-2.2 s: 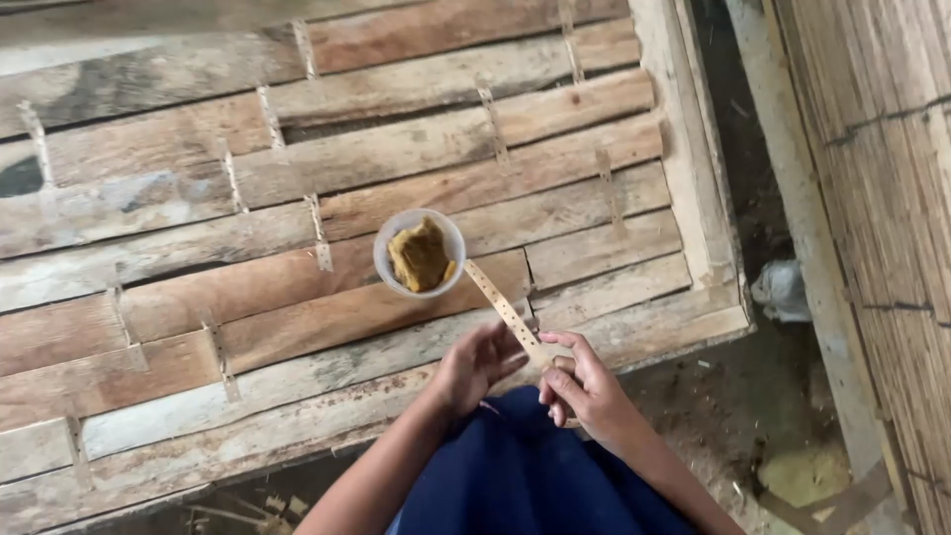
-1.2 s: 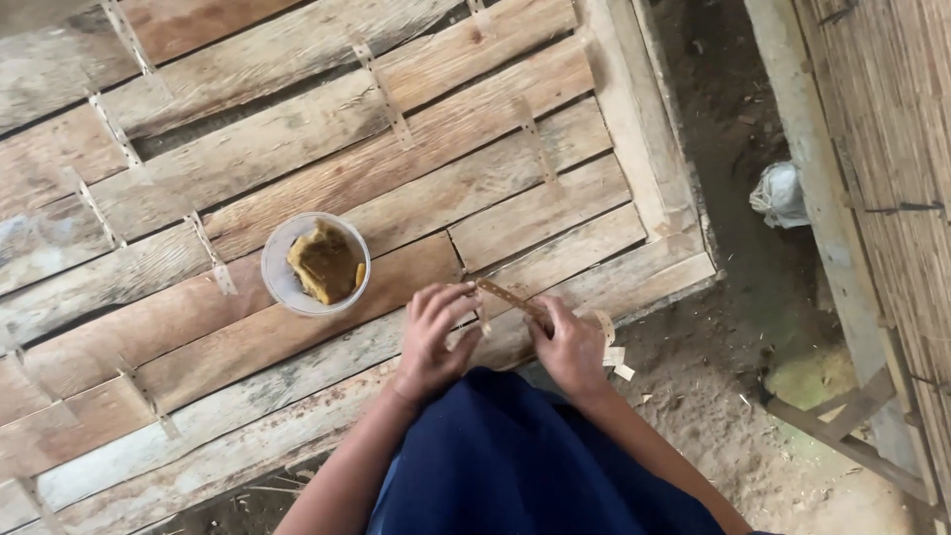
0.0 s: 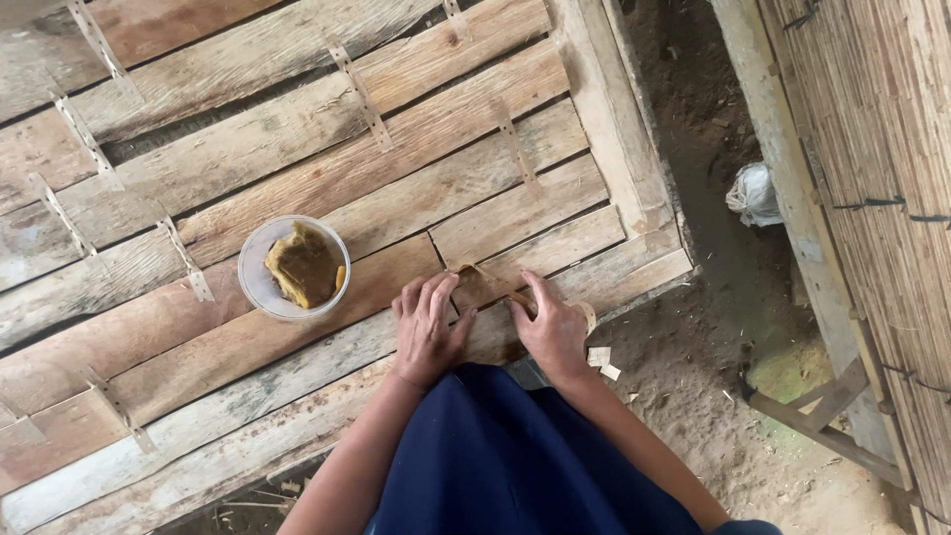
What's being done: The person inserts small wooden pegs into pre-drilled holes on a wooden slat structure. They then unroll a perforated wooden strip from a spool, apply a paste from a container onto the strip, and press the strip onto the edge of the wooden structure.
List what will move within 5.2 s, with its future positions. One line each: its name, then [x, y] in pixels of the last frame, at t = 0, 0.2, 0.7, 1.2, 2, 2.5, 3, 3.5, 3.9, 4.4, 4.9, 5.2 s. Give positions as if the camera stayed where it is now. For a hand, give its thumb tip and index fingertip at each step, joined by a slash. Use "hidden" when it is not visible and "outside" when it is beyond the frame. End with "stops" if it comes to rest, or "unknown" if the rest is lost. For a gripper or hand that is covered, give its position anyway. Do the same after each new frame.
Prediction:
perforated tan tape strip: [498, 285] [496, 286] [491, 283] [470, 342] [508, 348] [463, 303] [452, 281] [450, 281] [454, 288] [456, 293] [458, 298] [460, 301]
left hand: [473, 313]/[457, 279] [468, 310]/[453, 275] [465, 305]/[456, 266] [464, 305]/[445, 259] [506, 380]/[529, 319] [437, 251]/[433, 240] [424, 219]/[412, 214] [424, 212]/[403, 208] [432, 242]/[434, 218] [444, 249]/[431, 215] [461, 278]/[431, 219] [467, 288]/[429, 219]
right hand: [509, 306]/[519, 272] [510, 306]/[521, 272] [498, 311]/[501, 300] [481, 363]/[478, 358] [547, 398]/[548, 394] [492, 351]/[493, 348] [470, 328]/[469, 329] [467, 326]/[469, 327] stops

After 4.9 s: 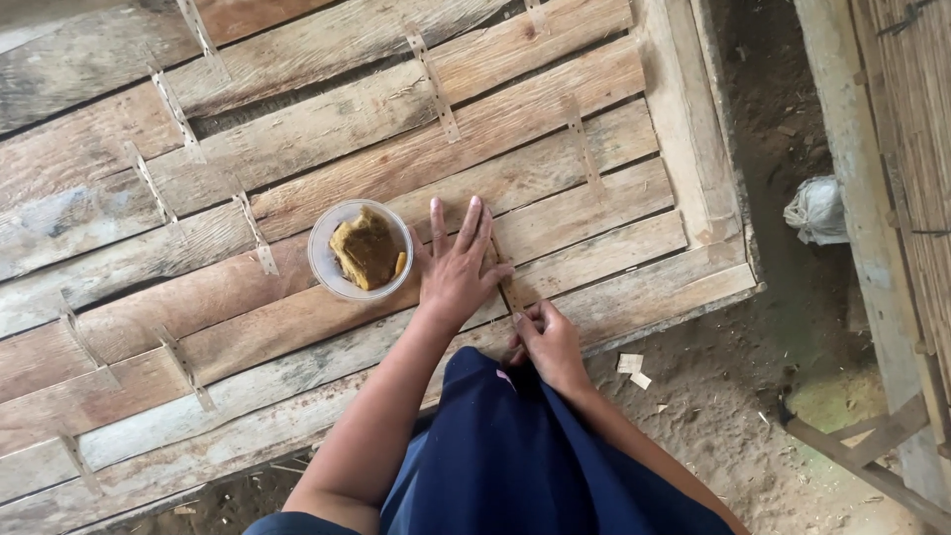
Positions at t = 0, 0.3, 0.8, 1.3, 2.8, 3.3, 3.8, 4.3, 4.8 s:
perforated tan tape strip: [510, 293] [511, 296] [509, 298] [511, 279] [404, 293] [330, 255] [347, 246] [289, 305] [288, 461]
left hand: [514, 273]/[490, 212] [520, 284]/[488, 211] [517, 294]/[487, 210] [512, 296]/[486, 212] [390, 291]/[377, 299] [327, 255]/[314, 271] [337, 262]/[326, 275] [216, 334]/[209, 361] [285, 447]/[275, 457]
right hand: [515, 318]/[515, 326] [514, 318]/[516, 328] [511, 319]/[513, 323] [503, 307]/[516, 304] [442, 304]/[426, 293] [359, 274]/[335, 252] [370, 302]/[342, 255] [360, 301]/[359, 255] [282, 452]/[251, 383]

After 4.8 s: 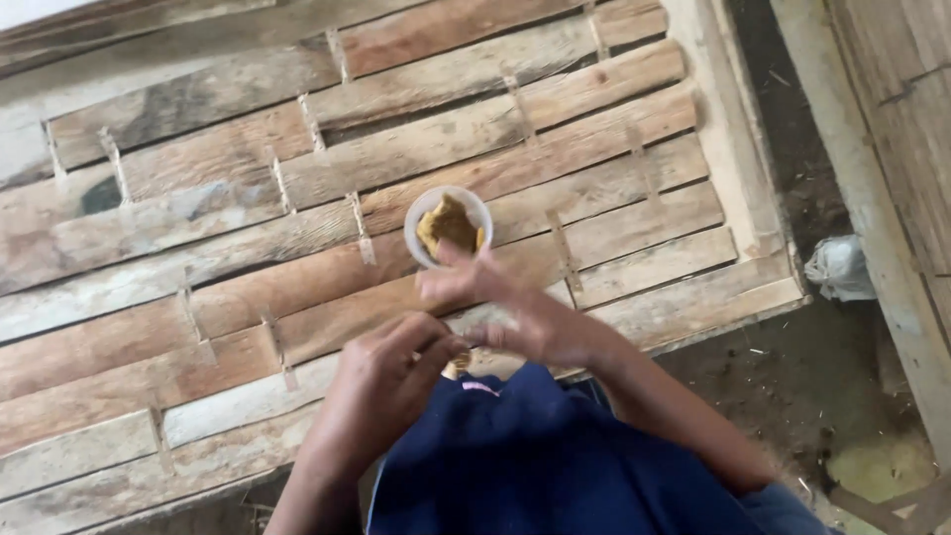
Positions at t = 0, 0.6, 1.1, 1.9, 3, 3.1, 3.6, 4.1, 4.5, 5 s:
perforated tan tape strip: [459, 358] [578, 326] [581, 309] [589, 308] [581, 314] [581, 313] [582, 323] [643, 266] [622, 206] [662, 256]
left hand: [460, 343]/[447, 356] [560, 299]/[554, 298] [564, 276]/[551, 271] [581, 289]/[585, 266] [590, 319]/[575, 273] [595, 322]/[575, 274] [594, 337]/[574, 274] [587, 335]/[557, 270] [579, 341]/[554, 268] [593, 302]/[570, 252]
right hand: [469, 337]/[428, 295] [593, 348]/[587, 358] [588, 330]/[584, 341] [590, 327]/[586, 342] [592, 332]/[590, 344] [593, 339]/[589, 346] [590, 341]/[592, 348] [595, 300]/[623, 283] [560, 265]/[593, 238] [584, 344]/[615, 317]

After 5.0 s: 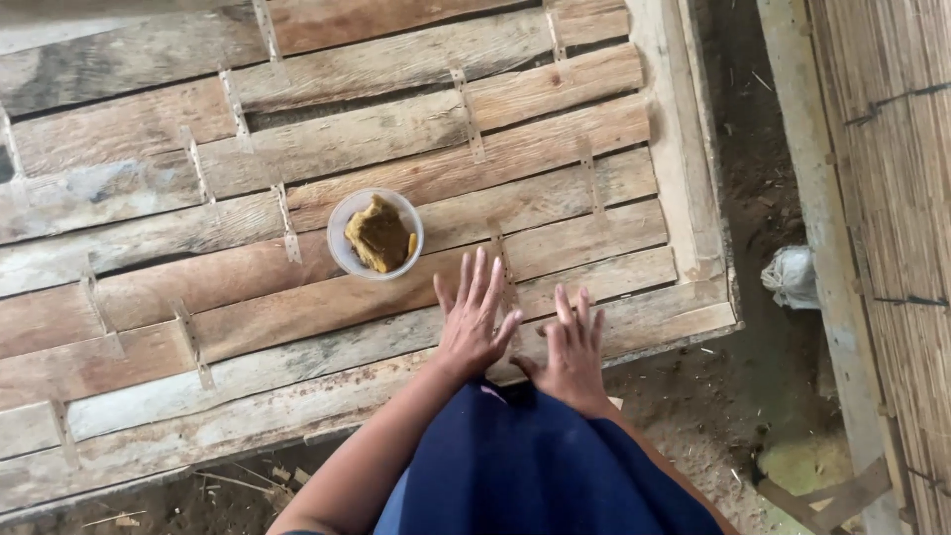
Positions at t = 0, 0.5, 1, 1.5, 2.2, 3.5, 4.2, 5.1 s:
perforated tan tape strip: [594, 273] [632, 344] [572, 335] [403, 251] [369, 270] hidden [741, 260] [585, 317]
left hand: [522, 315]/[502, 261] [579, 264]/[582, 223] [575, 349]/[572, 301] [392, 286]/[388, 257] [346, 256]/[337, 202] [467, 345]/[488, 266] [546, 421]/[541, 363] [394, 390]/[415, 355]
right hand: [507, 358]/[542, 332] [601, 344]/[628, 349] [586, 322]/[573, 312] [425, 239]/[428, 211] [395, 289]/[358, 238] [525, 365]/[532, 364] [738, 284]/[740, 275] [588, 351]/[593, 337]

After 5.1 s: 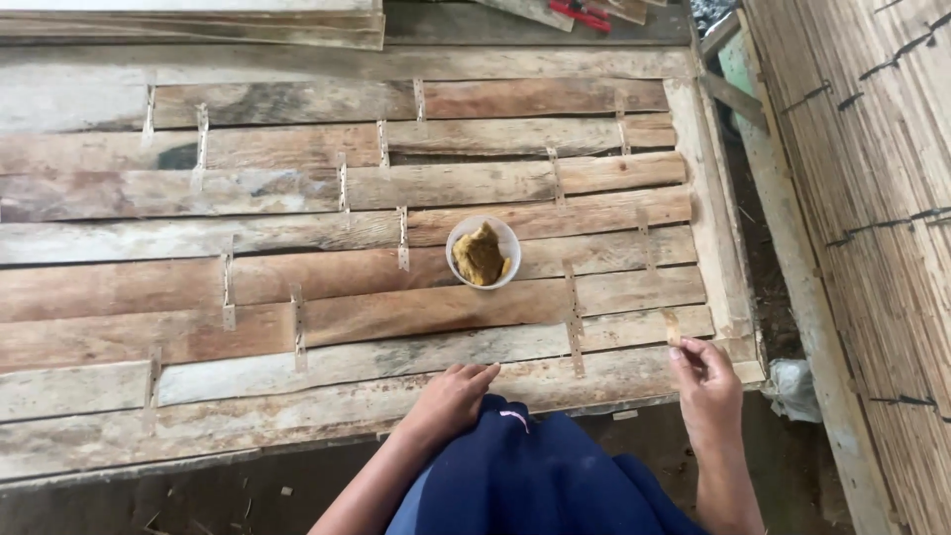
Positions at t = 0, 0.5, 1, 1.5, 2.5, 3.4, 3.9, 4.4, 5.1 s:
perforated tan tape strip: [672, 327] [689, 331] [664, 353] [502, 394] [411, 399] [512, 385] [607, 330] [709, 192] [674, 93]
left hand: [476, 395]/[497, 365] [485, 393]/[483, 362] [481, 431]/[487, 406] [394, 408]/[383, 371] [372, 422]/[386, 367] [501, 376]/[506, 376] [607, 332]/[614, 327] [722, 168]/[715, 166] [661, 73]/[656, 68]
right hand: [675, 354]/[676, 345] [689, 357]/[690, 346] [664, 372]/[667, 366] [505, 396]/[505, 385] [398, 387]/[398, 386] [503, 397]/[498, 372] [591, 360]/[588, 335] [699, 236]/[696, 235] [688, 104]/[683, 116]

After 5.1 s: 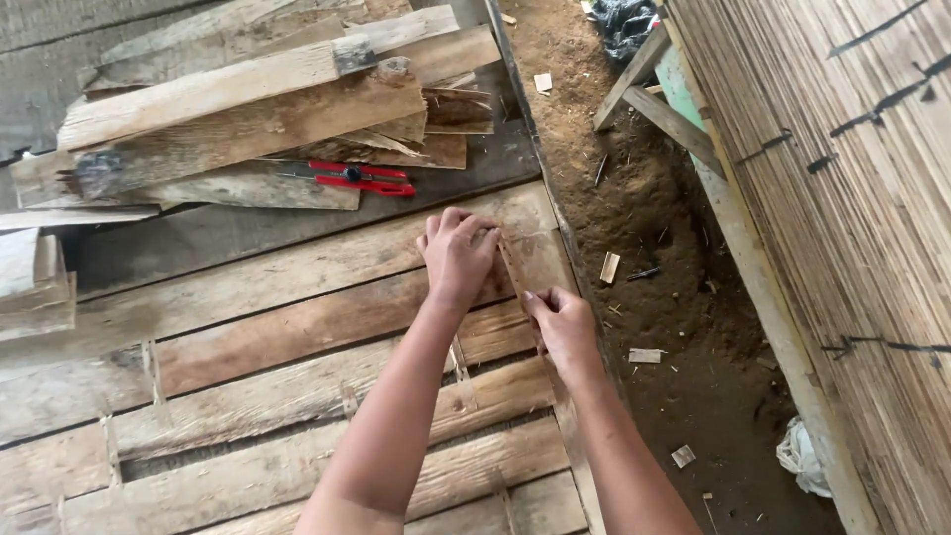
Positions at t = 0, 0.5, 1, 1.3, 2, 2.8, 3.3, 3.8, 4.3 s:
left hand: [498, 235]/[490, 228] [502, 237]/[492, 230] [502, 238]/[485, 218] [503, 243]/[507, 233] [519, 262]/[511, 231] [517, 284]/[492, 216] [519, 285]/[491, 215] [510, 260]/[504, 225] [495, 260]/[487, 212]
right hand: [530, 297]/[527, 313] [524, 295]/[523, 308] [527, 297]/[524, 309] [528, 296]/[526, 310] [523, 294]/[521, 309] [504, 246]/[558, 183] [508, 222]/[552, 148] [519, 276]/[545, 191] [516, 263]/[550, 190]

